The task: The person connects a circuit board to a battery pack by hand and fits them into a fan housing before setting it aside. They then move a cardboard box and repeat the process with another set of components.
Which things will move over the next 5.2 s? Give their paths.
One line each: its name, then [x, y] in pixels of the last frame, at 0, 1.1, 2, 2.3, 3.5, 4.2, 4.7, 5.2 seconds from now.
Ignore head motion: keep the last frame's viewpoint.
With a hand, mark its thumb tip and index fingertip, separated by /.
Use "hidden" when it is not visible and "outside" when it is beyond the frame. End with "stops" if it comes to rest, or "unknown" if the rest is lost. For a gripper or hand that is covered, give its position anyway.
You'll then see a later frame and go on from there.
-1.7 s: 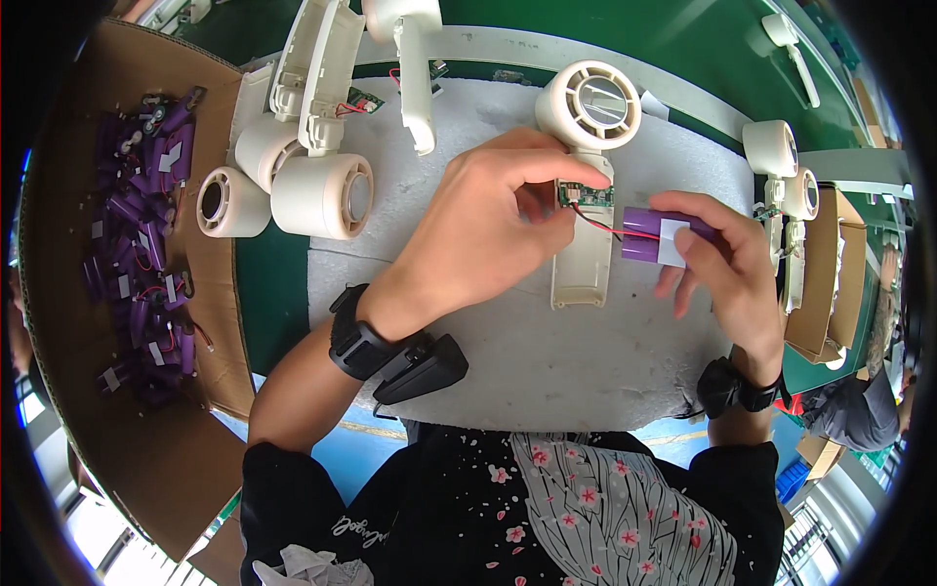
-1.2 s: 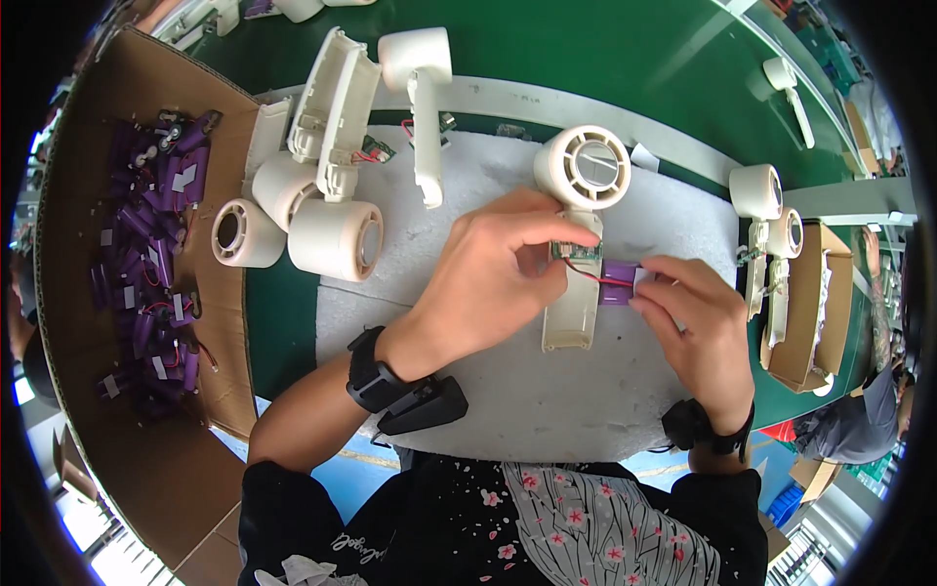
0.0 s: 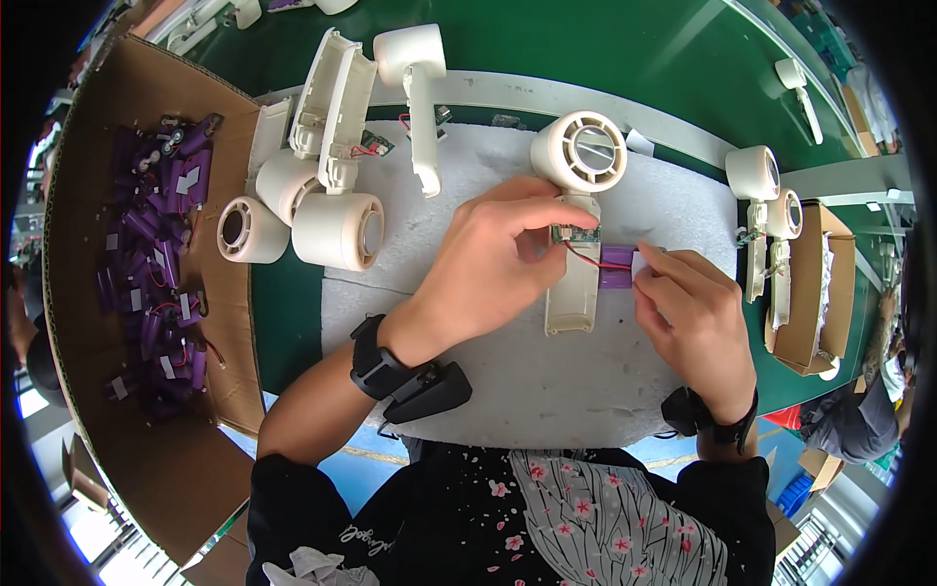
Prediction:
white fan housing: [577, 202] [571, 207] [549, 213] [555, 213] [550, 218] [546, 208] [536, 210] [486, 216]
purple battery pack: [618, 267] [622, 268] [634, 266] [630, 266] [627, 319] [578, 302] [570, 295] [541, 292]
white backing paper: [638, 265] [640, 263] [689, 95] [695, 108] stops
left hand: [552, 251]/[590, 222] [553, 250]/[592, 220] [555, 248]/[588, 220] [557, 249]/[590, 219] [568, 256]/[592, 221] [556, 255]/[592, 225] [556, 253]/[593, 224] [568, 271]/[597, 227]
right hand: [648, 293]/[649, 281] [652, 283]/[658, 276] [724, 193]/[717, 170] [625, 293]/[624, 231] [650, 381]/[616, 265] [607, 351]/[591, 280] [600, 347]/[594, 293] [597, 337]/[615, 309]

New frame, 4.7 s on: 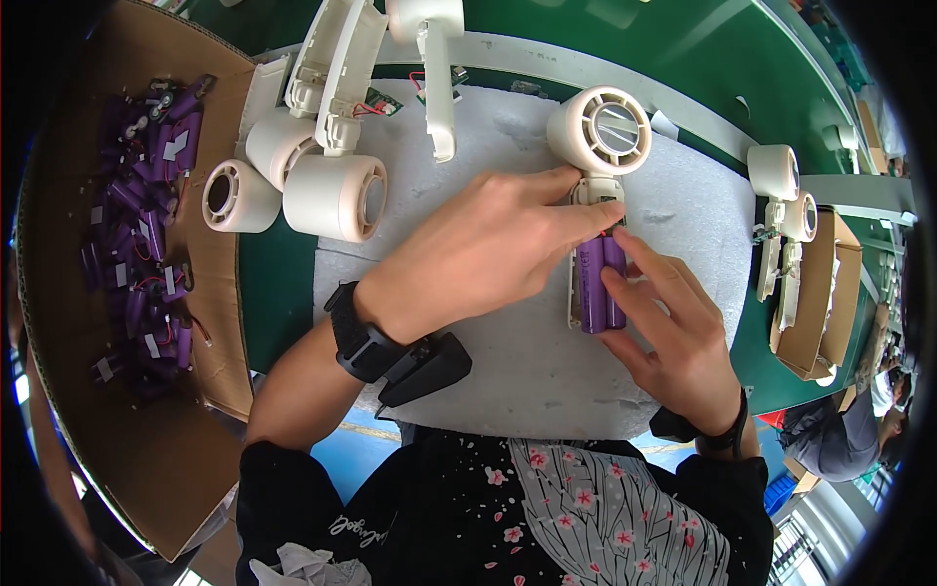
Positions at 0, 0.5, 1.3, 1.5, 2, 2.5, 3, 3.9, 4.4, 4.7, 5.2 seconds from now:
white fan housing: [599, 185] [545, 185] [540, 171] [451, 217] outside stops
purple battery pack: [599, 283] [578, 280] [557, 291] [507, 335] outside stops
small green circuit board: [612, 220] [603, 226] [596, 221] [592, 225] hidden hidden hidden hidden hidden hidden hidden
white fan housing: hidden outside outside outside outside outside [710, 199] [603, 303] [646, 269] [592, 284] [571, 249]
purple battery pack: hidden hidden hidden hidden hidden hidden hidden hidden hidden [246, 301] [755, 254]
small green circuit board: hidden hidden hidden hidden hidden hidden [699, 222] hidden hidden hidden [601, 227]
left hand: [573, 233]/[615, 205] [585, 253]/[619, 209] [588, 269]/[619, 204] [601, 258]/[626, 200] [602, 214]/[614, 140] [601, 216]/[612, 169] [671, 248]/[654, 178] [668, 214]/[684, 186] [675, 211]/[693, 173] [639, 231]/[656, 216] [610, 254]/[610, 237]
right hand: [610, 335]/[610, 279] [607, 324]/[631, 298] [598, 326]/[600, 240] [613, 316]/[603, 238] [684, 24]/outside [766, 29]/outside [750, 92]/[718, 145] [209, 297]/[207, 252] [191, 299]/[184, 266] [238, 365]/[273, 272] [689, 262]/[717, 245]

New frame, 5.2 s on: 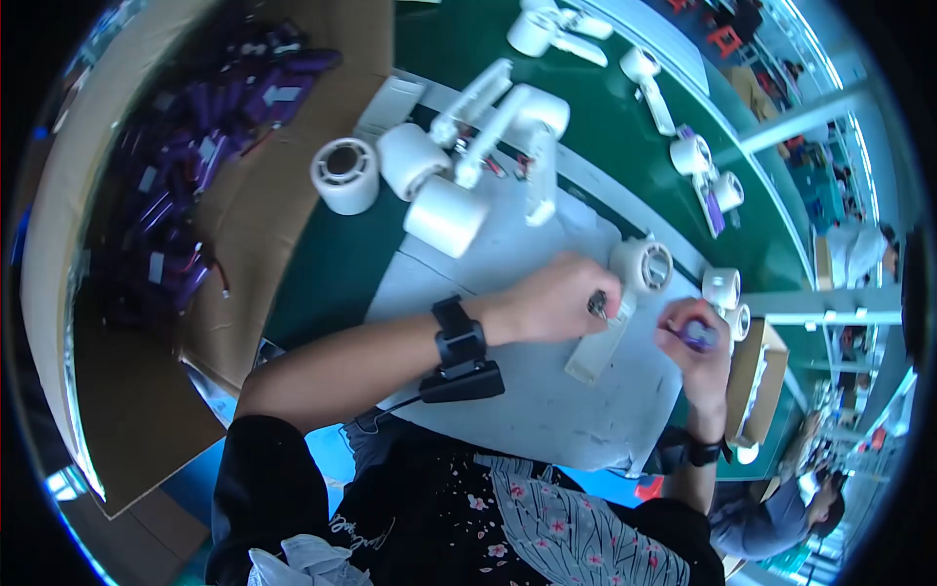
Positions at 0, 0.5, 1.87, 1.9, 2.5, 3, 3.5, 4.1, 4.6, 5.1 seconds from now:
white fan housing: [627, 297] [639, 292] [652, 298] stops
purple battery pack: [698, 335] [622, 368] [607, 371] [608, 372] [647, 360] [643, 357] [626, 370] [637, 364] stops
small green circuit board: [597, 305] [592, 322] [591, 325] [592, 326] [591, 326] [587, 312] [588, 312] [589, 313] [590, 314] [598, 316]
left hand: [599, 324]/[602, 312] [584, 344]/[597, 324] [586, 346]/[605, 329] [587, 345]/[606, 329] [584, 341]/[608, 329] [582, 331]/[604, 321] [598, 338]/[605, 324] [607, 332]/[605, 324] [591, 331]/[605, 323] [586, 333]/[618, 313]
right hand: [653, 337]/[674, 328] [601, 345]/[615, 338] [587, 358]/[602, 348] [587, 358]/[603, 348] [599, 357]/[621, 342] [614, 344]/[631, 322] [602, 349]/[605, 345] [610, 339]/[617, 328] [601, 339]/[604, 333] [597, 345]/[599, 338]

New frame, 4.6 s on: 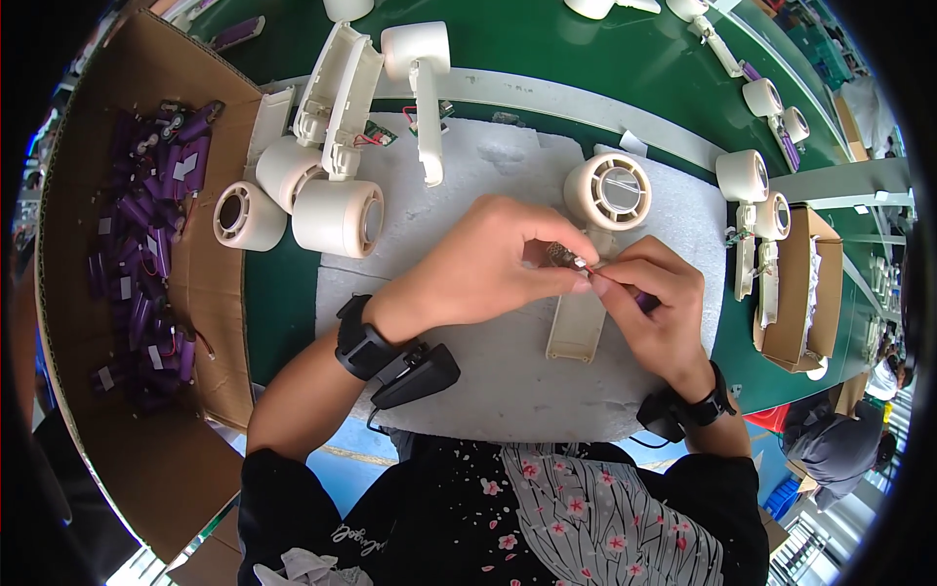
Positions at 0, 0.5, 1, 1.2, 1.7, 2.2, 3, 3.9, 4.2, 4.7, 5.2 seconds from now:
purple battery pack: [644, 300] [642, 302] [643, 297] [644, 297] [644, 297] [642, 297] [640, 282] [644, 289] [644, 300] [643, 296] [631, 293]
small green circuit board: [567, 258] [576, 259] [577, 261] [578, 263] [579, 260] [587, 256] [603, 257] [608, 260] [592, 269] [598, 263] [587, 267]
left hand: [575, 279]/[591, 264] [566, 284]/[602, 248] [563, 286]/[602, 252] [562, 285]/[599, 254] [561, 280]/[599, 251] [560, 272]/[603, 243] [569, 267]/[592, 242] [568, 268]/[592, 250] [565, 278]/[595, 248] [563, 267]/[597, 241] [559, 264]/[599, 247]
right hand: [596, 284]/[597, 275] [594, 292]/[593, 283] [594, 289]/[594, 284] [597, 290]/[595, 285] [598, 289]/[595, 285] [597, 284]/[607, 272] [591, 271]/[619, 248] [599, 279]/[608, 239] [604, 286]/[609, 255] stops

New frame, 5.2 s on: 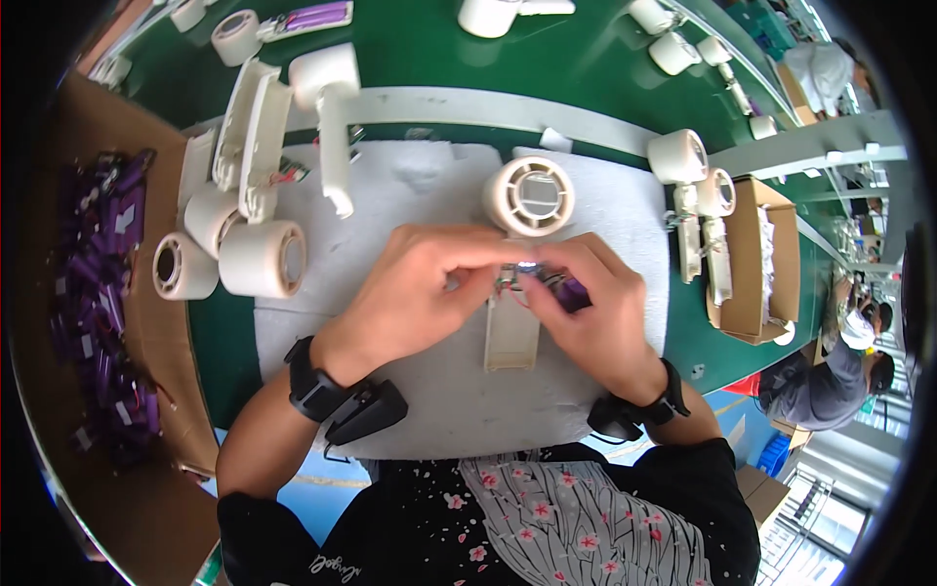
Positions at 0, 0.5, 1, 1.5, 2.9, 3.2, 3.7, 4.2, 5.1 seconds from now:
white fan housing: [523, 243] [516, 240] [487, 249] [485, 261] [509, 249] [515, 243] [525, 241] [531, 233] [538, 334]
purple battery pack: [570, 293] [572, 316] stops
small green circuit board: [520, 272] [519, 266] [496, 275] [499, 290] [516, 274] [522, 266] [531, 276] hidden hidden
white fan housing: [723, 67] [723, 67] [723, 67] [743, 73] [716, 53] [749, 77] [899, 268] outside [389, 65]
white fan housing: [675, 53] [675, 53] [675, 53] [675, 53] [704, 69] [756, 100] [899, 310] [511, 91] [303, 180]
white fan housing: [657, 15] [657, 15] [657, 15] [657, 15] [689, 41] [742, 67] hidden [722, 29] [437, 73]
left hand: [491, 273]/[529, 251] [472, 272]/[521, 260] [468, 286]/[495, 266] [475, 298]/[490, 284] [499, 281]/[512, 270] [504, 271]/[520, 261] [523, 266]/[529, 260] [544, 261]/[539, 257] [568, 297]/[571, 260]
right hand: [533, 278]/[543, 251] [655, 301]/[664, 240] [809, 126]/[811, 106] [742, 107]/[745, 91] [715, 88]/[721, 76] [749, 112]/[758, 111] [880, 269]/[883, 261] [680, 107]/[648, 66] [405, 130]/[407, 122]

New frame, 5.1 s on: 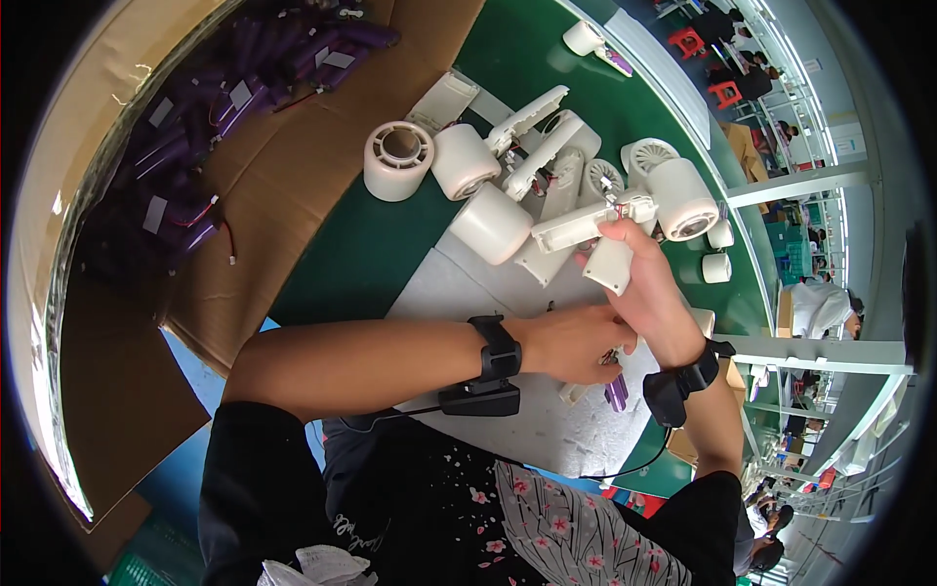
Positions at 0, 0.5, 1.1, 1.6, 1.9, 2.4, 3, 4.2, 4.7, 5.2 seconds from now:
white fan housing: [578, 390] [579, 389] [574, 388] [566, 383] [605, 327] [608, 330] [569, 387] [631, 322] [576, 378] [609, 308]
purple battery pack: [616, 391] [616, 391] [616, 391] [616, 391] [616, 391] [616, 391] [616, 391] [616, 391] [616, 391] [620, 371]
small green circuit board: hidden hidden hidden hidden [588, 342] [593, 345] [599, 356] hidden [603, 346] [604, 320]
white fan housing: [638, 190] [694, 223] [372, 91] [330, 53] stops
white fan housing: [581, 212] [603, 206] stops
white fan housing: [644, 209] [701, 244] [370, 67] [384, 95] stops
white fan housing: [716, 268] [716, 268] [716, 268] [716, 268] [716, 268] [719, 302] [632, 229] [272, 146] [284, 154] [284, 154]
left hand: [614, 372]/[623, 352] [612, 371]/[623, 351] [608, 367]/[617, 350] [588, 370]/[597, 354] [595, 358]/[609, 348] [595, 356]/[612, 347] [594, 360]/[607, 354] [589, 333]/[608, 323] [591, 351]/[609, 345] [590, 333]/[612, 321]
right hand: [606, 223]/[594, 213] [661, 250]/[646, 242] [347, 127]/[341, 129] [355, 63]/[359, 78] [690, 161]/[661, 143] [711, 289]/[726, 288] [625, 291]/[648, 248] [230, 187]/[285, 126] [624, 317]/[634, 283] [608, 386]/[611, 341]

